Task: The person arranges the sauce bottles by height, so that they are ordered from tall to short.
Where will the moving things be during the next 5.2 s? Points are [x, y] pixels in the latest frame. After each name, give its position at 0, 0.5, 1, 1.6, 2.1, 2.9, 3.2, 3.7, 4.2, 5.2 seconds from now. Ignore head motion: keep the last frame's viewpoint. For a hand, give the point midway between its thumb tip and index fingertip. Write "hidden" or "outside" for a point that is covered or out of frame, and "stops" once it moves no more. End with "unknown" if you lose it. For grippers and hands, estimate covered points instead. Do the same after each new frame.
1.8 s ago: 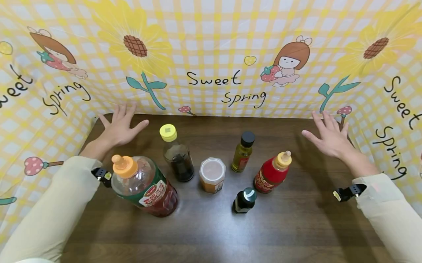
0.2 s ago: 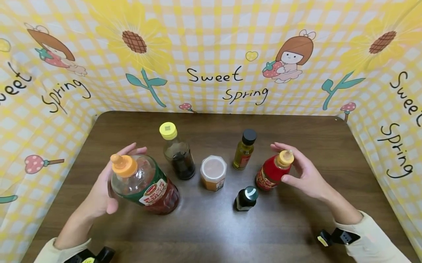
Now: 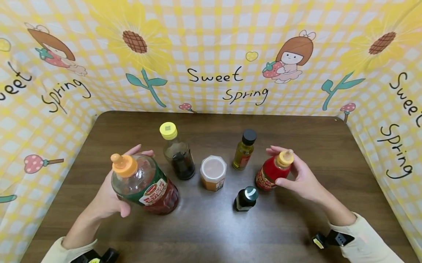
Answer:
large chili sauce bottle with green label and orange cap: [146, 186] [146, 186] [142, 183] [126, 155] [125, 129] [133, 107] [136, 103] stops
left hand: [127, 173] [142, 176] [137, 173] [119, 144] [116, 114] [127, 93] [130, 89] [131, 87] [128, 88] [118, 117]

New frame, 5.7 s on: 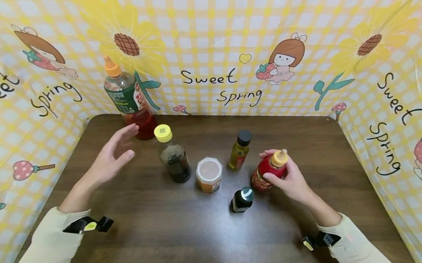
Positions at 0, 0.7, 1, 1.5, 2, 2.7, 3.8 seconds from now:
dark sauce bottle with yellow cap: [174, 157] [174, 157] [174, 156] [175, 156] [174, 154] [173, 121] [178, 107]
left hand: [130, 138] [168, 149] [172, 151] [175, 149] [175, 147] [175, 115] [180, 100]

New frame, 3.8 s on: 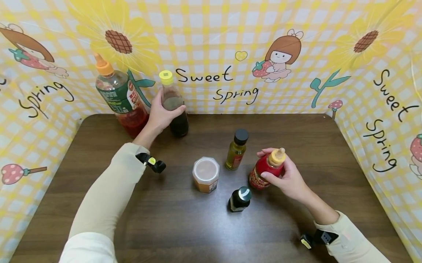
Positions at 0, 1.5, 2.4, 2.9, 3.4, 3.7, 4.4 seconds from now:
red squeeze bottle with yellow nozzle: [266, 170] [272, 148] [258, 108] [240, 105] [227, 111] [222, 112] [214, 115]
right hand: [254, 162] [260, 137] [241, 99] [225, 97] [213, 101] [208, 103] [201, 107]

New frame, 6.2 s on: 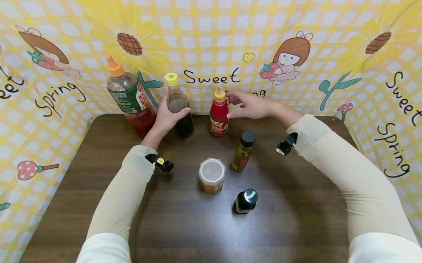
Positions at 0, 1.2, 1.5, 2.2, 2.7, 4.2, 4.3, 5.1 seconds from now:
olive oil bottle with black cap: [243, 153] [243, 153] [243, 153] [243, 153] [243, 153] [246, 149] [247, 146] [253, 128]
right hand: [218, 104] [249, 135] [244, 141] [229, 147] [225, 149] [229, 147] [230, 146] [236, 126]

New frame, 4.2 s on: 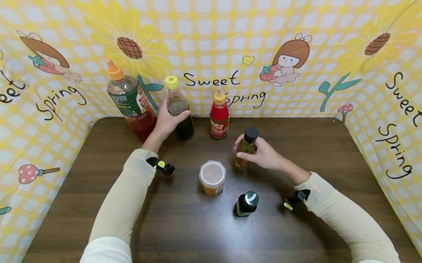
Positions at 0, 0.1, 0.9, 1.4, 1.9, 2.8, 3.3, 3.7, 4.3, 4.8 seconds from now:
olive oil bottle with black cap: [246, 150] [247, 148] [253, 130] [253, 121] [251, 118] stops
right hand: [229, 149] [230, 148] [236, 128] [237, 118] [236, 114] [237, 112] [238, 112] [238, 111] [247, 109] [261, 115]

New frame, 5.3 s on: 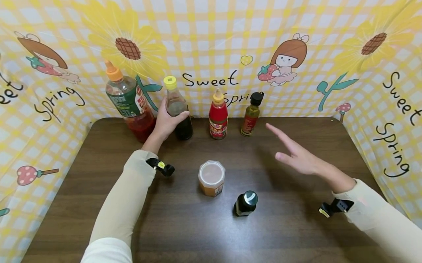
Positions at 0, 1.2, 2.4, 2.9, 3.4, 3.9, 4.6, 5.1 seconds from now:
small dark bottle with green cap: [245, 204] [245, 204] [246, 204] [248, 204] [254, 198] [264, 184] [280, 158] [281, 137]
right hand: [262, 138] [239, 200] [230, 207] [231, 207] [237, 202] [247, 186] [263, 154] [266, 131]

